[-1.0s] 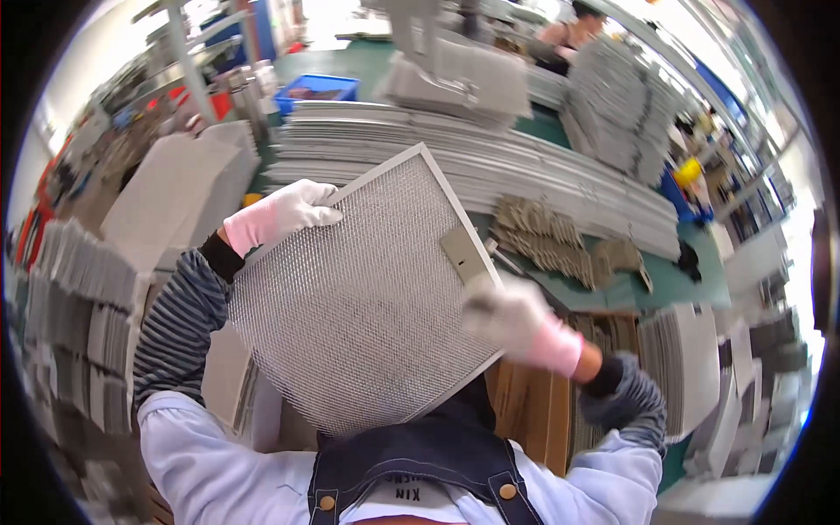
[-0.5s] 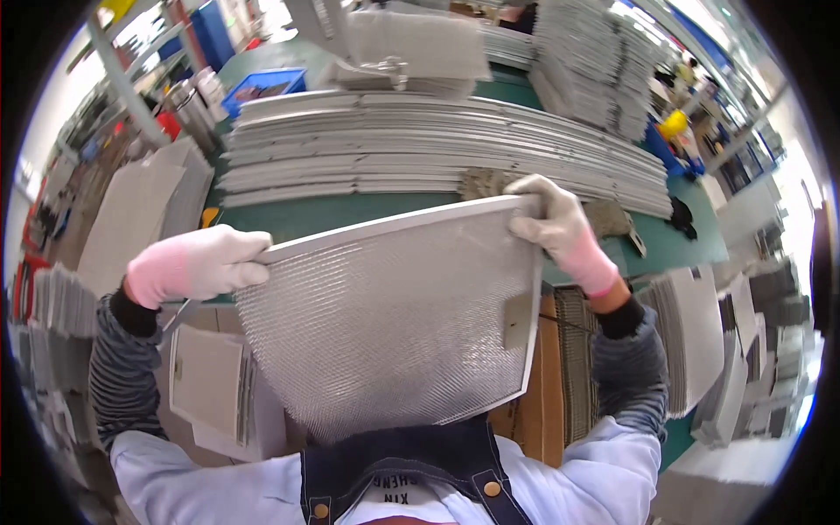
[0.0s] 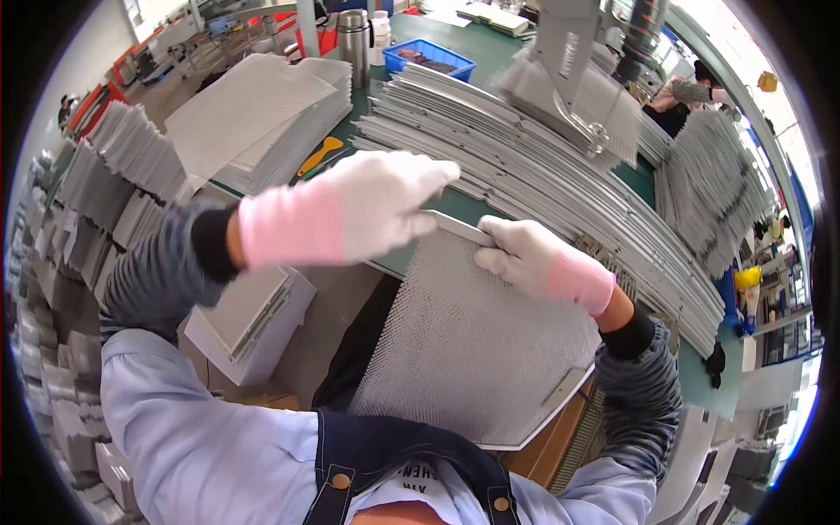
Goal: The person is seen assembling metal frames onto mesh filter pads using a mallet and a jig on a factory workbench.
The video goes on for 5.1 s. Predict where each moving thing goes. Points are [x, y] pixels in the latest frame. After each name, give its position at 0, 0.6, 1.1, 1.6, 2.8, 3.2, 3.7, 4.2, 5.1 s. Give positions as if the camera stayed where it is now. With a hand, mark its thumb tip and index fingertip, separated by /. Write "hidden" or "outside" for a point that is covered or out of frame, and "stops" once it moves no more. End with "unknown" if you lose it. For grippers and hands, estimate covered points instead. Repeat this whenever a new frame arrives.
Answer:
metal mesh filter panel with aluminum frame: [472, 339] [468, 335] [421, 310] [526, 194] [462, 230] [465, 186] [471, 172] [407, 271] [439, 333]
left hand: [428, 239]/[449, 207] [440, 252]/[453, 200] [334, 246]/[341, 225] [321, 104]/[345, 81] [350, 106]/[372, 92] [337, 92]/[351, 89] [357, 122]/[368, 112] [329, 185]/[336, 191] [352, 224]/[429, 179]
right hand: [475, 263]/[489, 251] [476, 268]/[489, 237] [438, 411]/[421, 368] [581, 290]/[595, 253] [721, 195]/[701, 177] [737, 188]/[722, 165] [669, 194]/[668, 195] [628, 230]/[613, 210] [584, 305]/[573, 295]

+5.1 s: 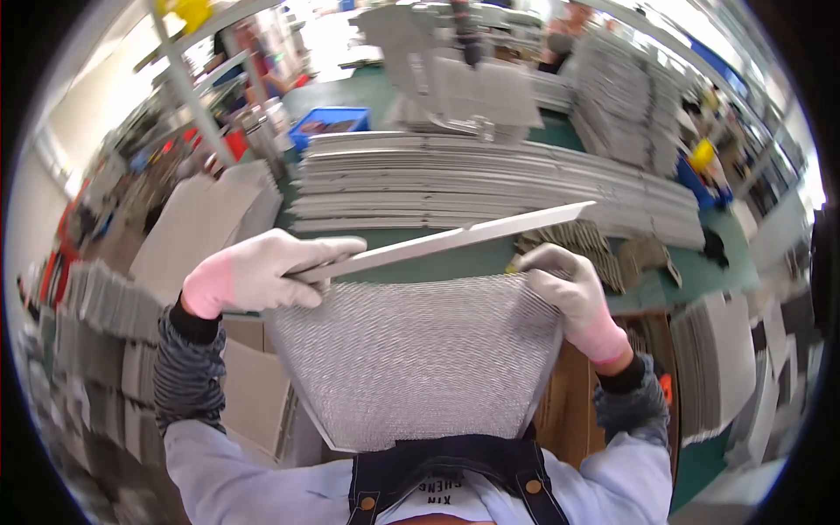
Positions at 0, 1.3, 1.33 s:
metal mesh filter panel with aluminum frame: [417, 357] [436, 342] [433, 341]
left hand: [309, 301]/[354, 238] [418, 283]/[412, 276] [418, 283]/[412, 276]
right hand: [535, 275]/[522, 271] [506, 282]/[529, 232] [505, 282]/[529, 233]

